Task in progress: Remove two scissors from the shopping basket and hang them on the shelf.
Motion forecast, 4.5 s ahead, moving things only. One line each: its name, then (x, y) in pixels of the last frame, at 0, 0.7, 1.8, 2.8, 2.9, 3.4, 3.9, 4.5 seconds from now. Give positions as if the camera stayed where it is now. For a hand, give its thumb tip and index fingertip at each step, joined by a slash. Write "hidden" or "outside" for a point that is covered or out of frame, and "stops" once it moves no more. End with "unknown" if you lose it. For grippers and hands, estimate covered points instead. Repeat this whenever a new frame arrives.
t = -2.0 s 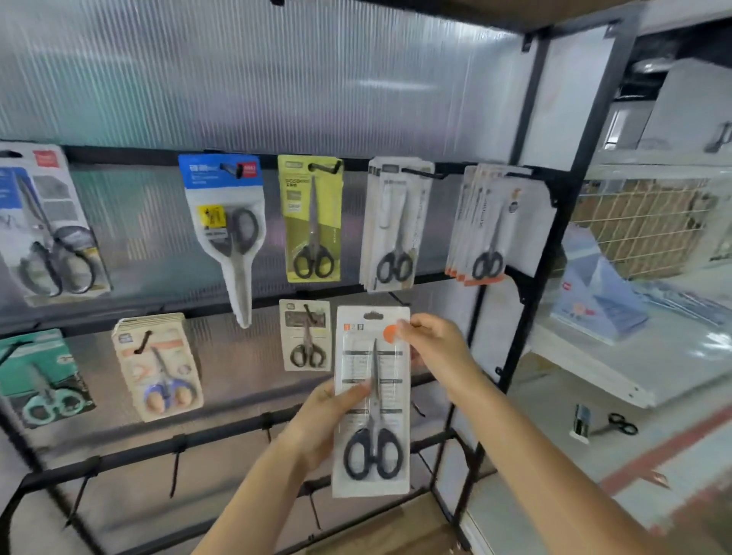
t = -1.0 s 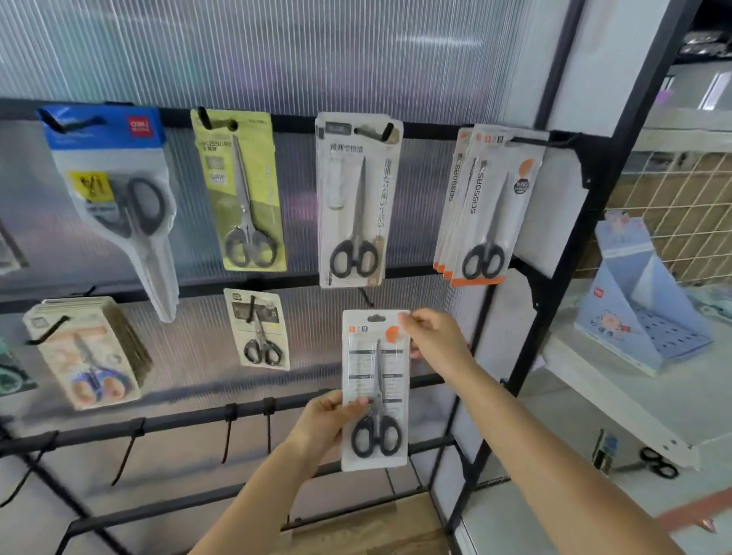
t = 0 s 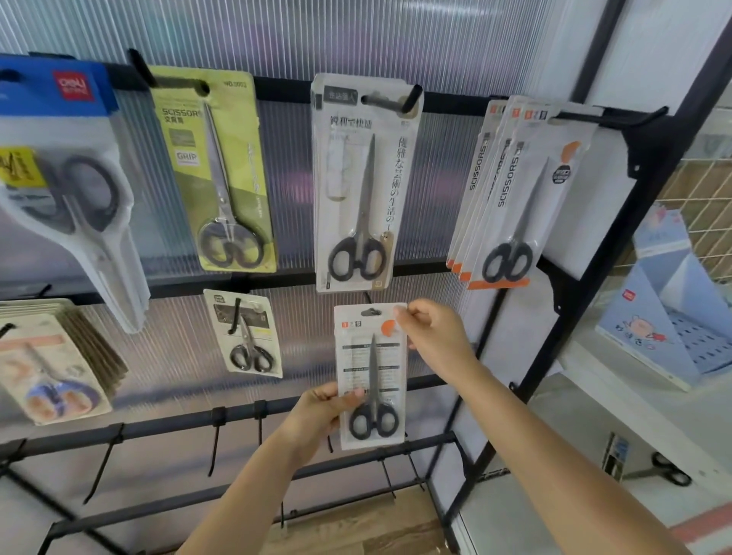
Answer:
white pack of black-handled scissors: (372, 375) (375, 379) (354, 329) hidden hidden hidden hidden hidden
left hand: (364, 395)/(372, 384) (365, 396)/(374, 384) (335, 407)/(335, 400) outside outside outside outside outside
right hand: (394, 308)/(398, 328) (397, 303)/(403, 326) (481, 393)/(477, 377) outside outside outside outside outside

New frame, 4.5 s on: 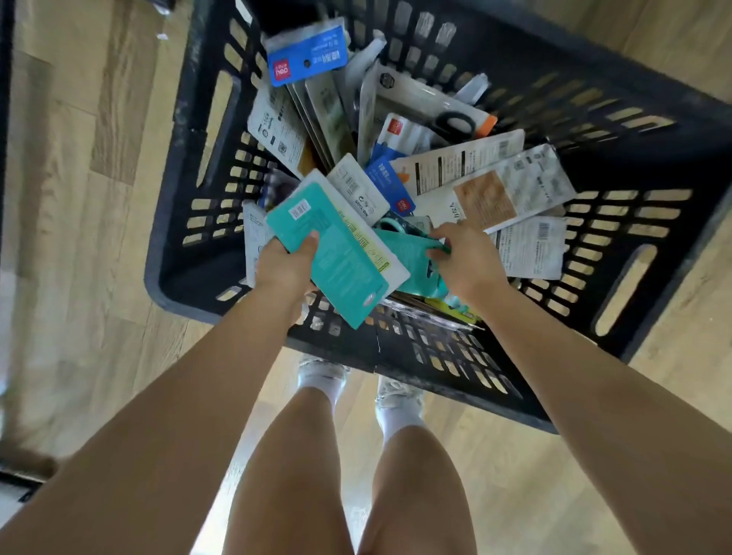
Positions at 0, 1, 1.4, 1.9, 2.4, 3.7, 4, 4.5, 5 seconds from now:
teal scissors pack: (328, 256) (364, 262) (362, 247) (485, 262) (489, 302) (148, 255) hidden hidden hidden
teal scissors pack: (412, 261) (417, 240) (426, 249) (464, 291) (408, 255) (369, 278) hidden hidden hidden
left hand: (314, 232)/(316, 230) (352, 210)/(375, 220) (405, 252)/(396, 228) (440, 306)/(448, 243) (360, 226)/(372, 236) (264, 282)/(306, 225) unknown
right hand: (433, 244)/(431, 231) (414, 305)/(412, 292) (429, 314)/(423, 297) (501, 228)/(465, 245) (452, 287)/(464, 210) (372, 160)/(333, 151) unknown

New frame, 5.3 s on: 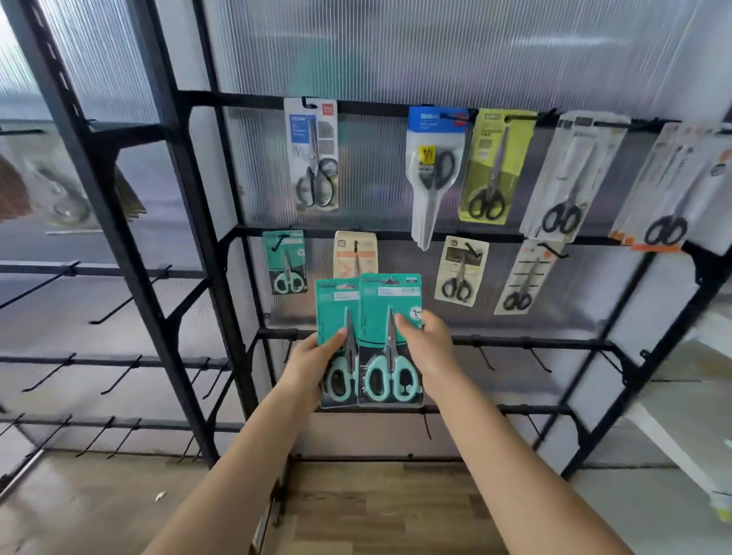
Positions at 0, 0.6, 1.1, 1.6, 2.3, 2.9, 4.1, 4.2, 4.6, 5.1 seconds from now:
teal scissors pack: (339, 341) (404, 317) (438, 315) (321, 312) (244, 313) (238, 329) (277, 282) (277, 280) stops
teal scissors pack: (391, 339) (459, 318) (487, 308) (368, 301) (278, 285) (286, 267) (267, 229) stops
left hand: (345, 331)/(353, 333) (411, 307)/(413, 310) (443, 306)/(443, 311) (321, 303)/(324, 306) (245, 304)/(249, 310) (236, 320)/(238, 325) (267, 289)/(272, 295) (269, 289)/(274, 294) (269, 288)/(274, 292) (269, 279)/(272, 285)
right hand: (397, 313)/(392, 311) (465, 294)/(459, 294) (487, 285)/(480, 285) (371, 279)/(364, 277) (286, 267)/(284, 267) (295, 253)/(298, 261) (285, 244)/(289, 248) (284, 244)/(288, 248) (271, 247)/(280, 251) (286, 239)/(286, 243)

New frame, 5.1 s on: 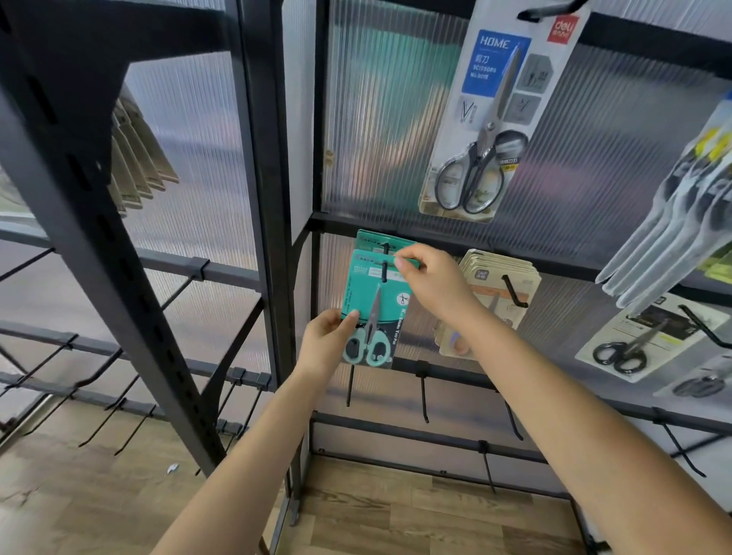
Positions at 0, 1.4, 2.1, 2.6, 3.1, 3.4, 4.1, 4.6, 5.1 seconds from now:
teal scissors pack: (376, 309) hidden hidden hidden hidden hidden hidden hidden (374, 258)
left hand: (356, 310)/(359, 318) outside outside outside outside outside outside outside outside
right hand: (396, 255)/(392, 258) outside outside outside outside outside outside outside outside

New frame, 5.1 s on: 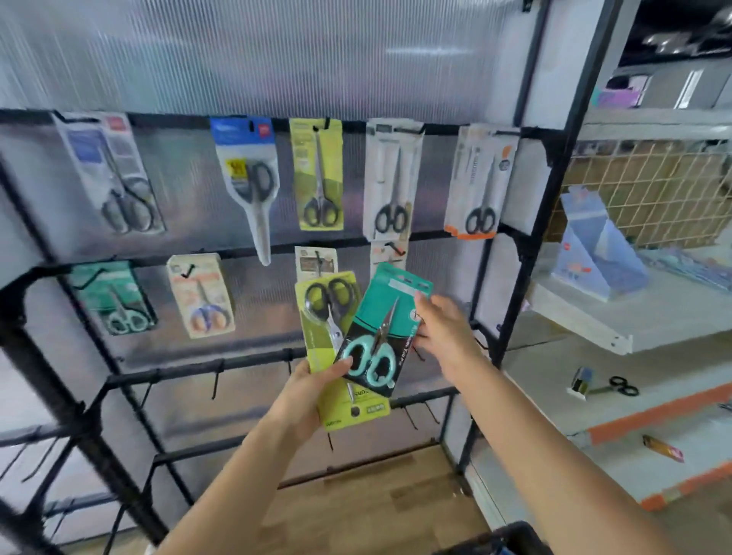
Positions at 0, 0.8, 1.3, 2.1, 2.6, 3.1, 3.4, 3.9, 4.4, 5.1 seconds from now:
teal scissors pack: (384, 330) (109, 366) (103, 341) (128, 320) (99, 306) (104, 310) stops
yellow-green scissors pack: (337, 349) (30, 426) (45, 386) (68, 378) (31, 416) (170, 351) (289, 265) (356, 251) (326, 194) (327, 194)
left hand: (353, 366)/(351, 356) (47, 424)/(53, 424) (60, 381)/(64, 384) (72, 373)/(74, 381) (45, 409)/(38, 413) (162, 348)/(153, 317) (225, 309)/(203, 294) (337, 288)/(347, 288) (315, 245)/(323, 253) (313, 238)/(324, 246)
right hand: (412, 296)/(409, 301) (106, 302)/(111, 306) (83, 276)/(85, 280) (107, 261)/(118, 262) (75, 300)/(68, 277) (188, 340)/(175, 327) (300, 274)/(300, 284) (363, 214)/(366, 227) (335, 110)/(341, 134) (335, 118)/(343, 142)

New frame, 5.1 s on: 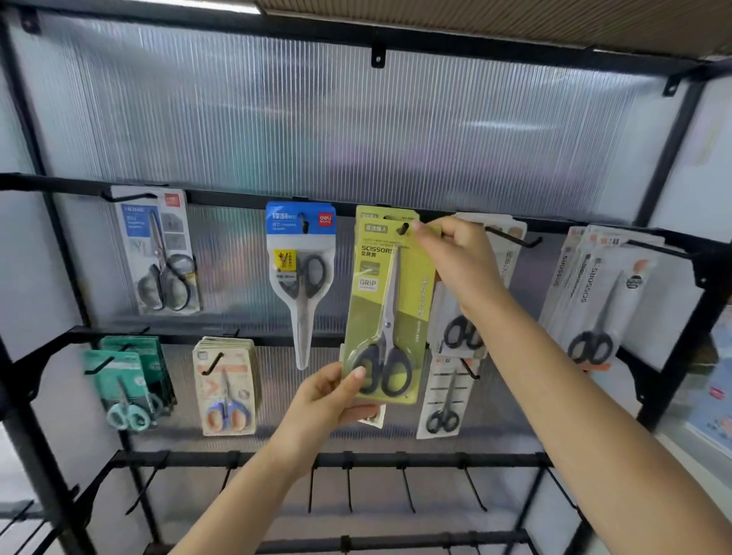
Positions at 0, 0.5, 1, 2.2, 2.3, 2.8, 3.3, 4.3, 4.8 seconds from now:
yellow-green scissors pack: (390, 309) (382, 279) (380, 271) hidden hidden hidden hidden hidden hidden
left hand: (363, 372)/(376, 377) (357, 332)/(355, 321) (360, 336)/(360, 318) outside outside outside outside outside outside
right hand: (414, 219)/(419, 245) (401, 207)/(421, 233) (418, 227)/(434, 217) outside outside outside outside outside outside

